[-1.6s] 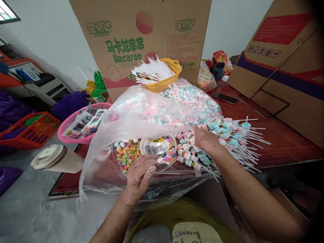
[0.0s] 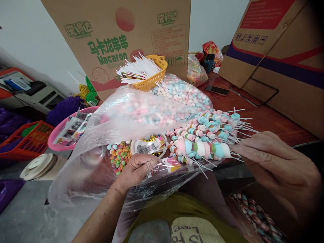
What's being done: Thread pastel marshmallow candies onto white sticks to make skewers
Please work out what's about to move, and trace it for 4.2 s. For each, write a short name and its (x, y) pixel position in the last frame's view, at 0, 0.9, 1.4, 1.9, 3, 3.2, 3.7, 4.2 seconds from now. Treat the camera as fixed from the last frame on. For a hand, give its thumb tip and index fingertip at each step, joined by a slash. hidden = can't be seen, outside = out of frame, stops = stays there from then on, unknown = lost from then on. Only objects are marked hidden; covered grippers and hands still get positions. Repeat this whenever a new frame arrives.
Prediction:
clear printed candy wrapper: (169, 165) (175, 164) (173, 164) (171, 157) (170, 167) (172, 170) (181, 171) (157, 187)
pastel marshmallow skewer: (201, 149) (214, 133) (186, 135) (201, 151) (194, 167) (190, 168) (180, 171) (157, 187)
left hand: (156, 163)/(158, 173) (165, 165)/(166, 172) (169, 167)/(167, 171) (155, 165)/(163, 159) (165, 168)/(169, 160) (177, 192)/(174, 166) (192, 186)/(180, 169) (185, 173)/(182, 145)
right hand: (241, 157)/(231, 150) (217, 159)/(212, 149) (185, 154)/(188, 163) (226, 162)/(214, 154) (223, 166)/(214, 166) (217, 168)/(209, 170) (193, 169)/(197, 176) (182, 163)/(176, 166)

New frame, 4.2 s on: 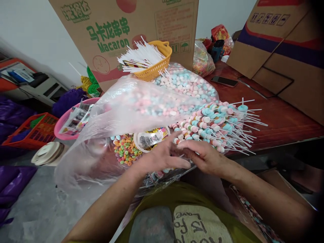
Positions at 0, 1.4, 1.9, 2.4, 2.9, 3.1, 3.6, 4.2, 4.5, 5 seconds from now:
clear printed candy wrapper: (159, 175) (129, 191) (124, 170) (117, 181) (113, 179) (117, 176) (132, 159) (142, 168) (141, 171) (137, 168)
pastel marshmallow skewer: (159, 175) (129, 191) (124, 170) (117, 181) (113, 179) (117, 176) (132, 159) (142, 168) (141, 171) (137, 168)
gold twist tie: hidden hidden hidden hidden hidden hidden (150, 141) (151, 144) (153, 145) (147, 151)
left hand: (187, 162)/(184, 135) (156, 177)/(149, 189) (136, 163)/(140, 165) (131, 156)/(136, 159) (129, 155)/(132, 160) (132, 150)/(136, 153) (142, 138)/(145, 140) (149, 147)/(153, 153) (150, 149)/(156, 149) (147, 153)/(150, 158)
right hand: (185, 153)/(178, 156) (157, 173)/(151, 169) (153, 145)/(153, 149) (147, 136)/(148, 139) (147, 145)/(148, 147) (145, 136)/(148, 141) (152, 138)/(151, 143) (153, 147)/(151, 126) (152, 149)/(152, 127) (151, 153)/(155, 161)

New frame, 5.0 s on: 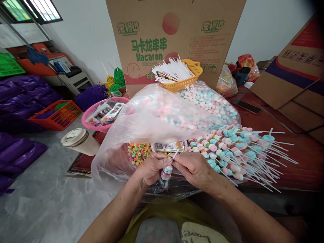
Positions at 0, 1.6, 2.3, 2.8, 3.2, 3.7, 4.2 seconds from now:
clear printed candy wrapper: (166, 173) (186, 182) (214, 191) outside hidden hidden hidden
pastel marshmallow skewer: (166, 173) (186, 182) (214, 191) outside hidden hidden hidden
clear printed candy wrapper: hidden hidden (173, 147) (176, 145) (172, 147) (183, 145) (177, 144)
left hand: (173, 161)/(172, 166) (156, 135)/(187, 146) (217, 192)/(205, 199) (172, 147)/(170, 148) (174, 142)/(172, 144) (177, 143)/(181, 144) (177, 139)/(178, 142)
right hand: (175, 162)/(176, 170) (187, 167)/(194, 177) (224, 193)/(227, 204) unknown

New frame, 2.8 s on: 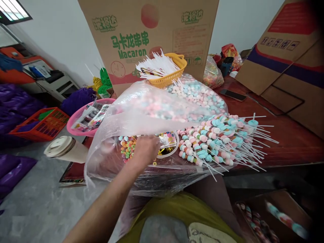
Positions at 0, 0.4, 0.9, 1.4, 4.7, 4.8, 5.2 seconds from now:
clear printed candy wrapper: (166, 140) (163, 142) (173, 139) (166, 139) (189, 161) (188, 163) (193, 167)
left hand: (163, 142)/(162, 144) (166, 138)/(164, 139) (167, 138)/(171, 138) (166, 134)/(168, 137) (195, 181)/(187, 166) (197, 185)/(190, 170) (198, 187)/(190, 166)

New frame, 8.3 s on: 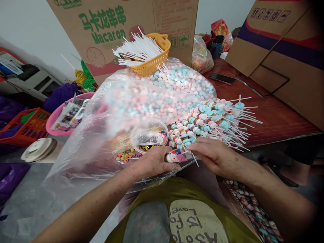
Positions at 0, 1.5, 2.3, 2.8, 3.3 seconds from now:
clear printed candy wrapper: (177, 157) (156, 171) (126, 170) (126, 172) (140, 171)
pastel marshmallow skewer: (172, 157) (156, 171) (126, 170) (126, 172) (140, 171)
left hand: (182, 168)/(178, 161) (154, 174)/(153, 178) (131, 150)/(136, 152) (132, 151)/(136, 154) (148, 150)/(150, 152)
right hand: (194, 152)/(187, 155) (159, 171)/(161, 177) (149, 134)/(148, 137) unknown

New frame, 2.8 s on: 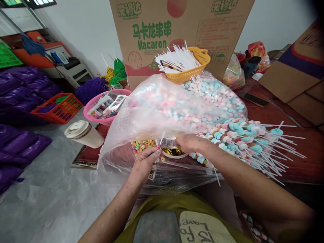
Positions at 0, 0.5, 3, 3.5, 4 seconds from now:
clear printed candy wrapper: (153, 170) (168, 173) hidden hidden hidden
pastel marshmallow skewer: (153, 170) (168, 173) hidden hidden hidden
clear printed candy wrapper: hidden hidden (176, 141) (178, 143) (183, 143)
left hand: (162, 151)/(163, 154) (176, 154)/(178, 156) (226, 179)/(217, 177) (180, 138)/(178, 138) (180, 138)/(182, 140)

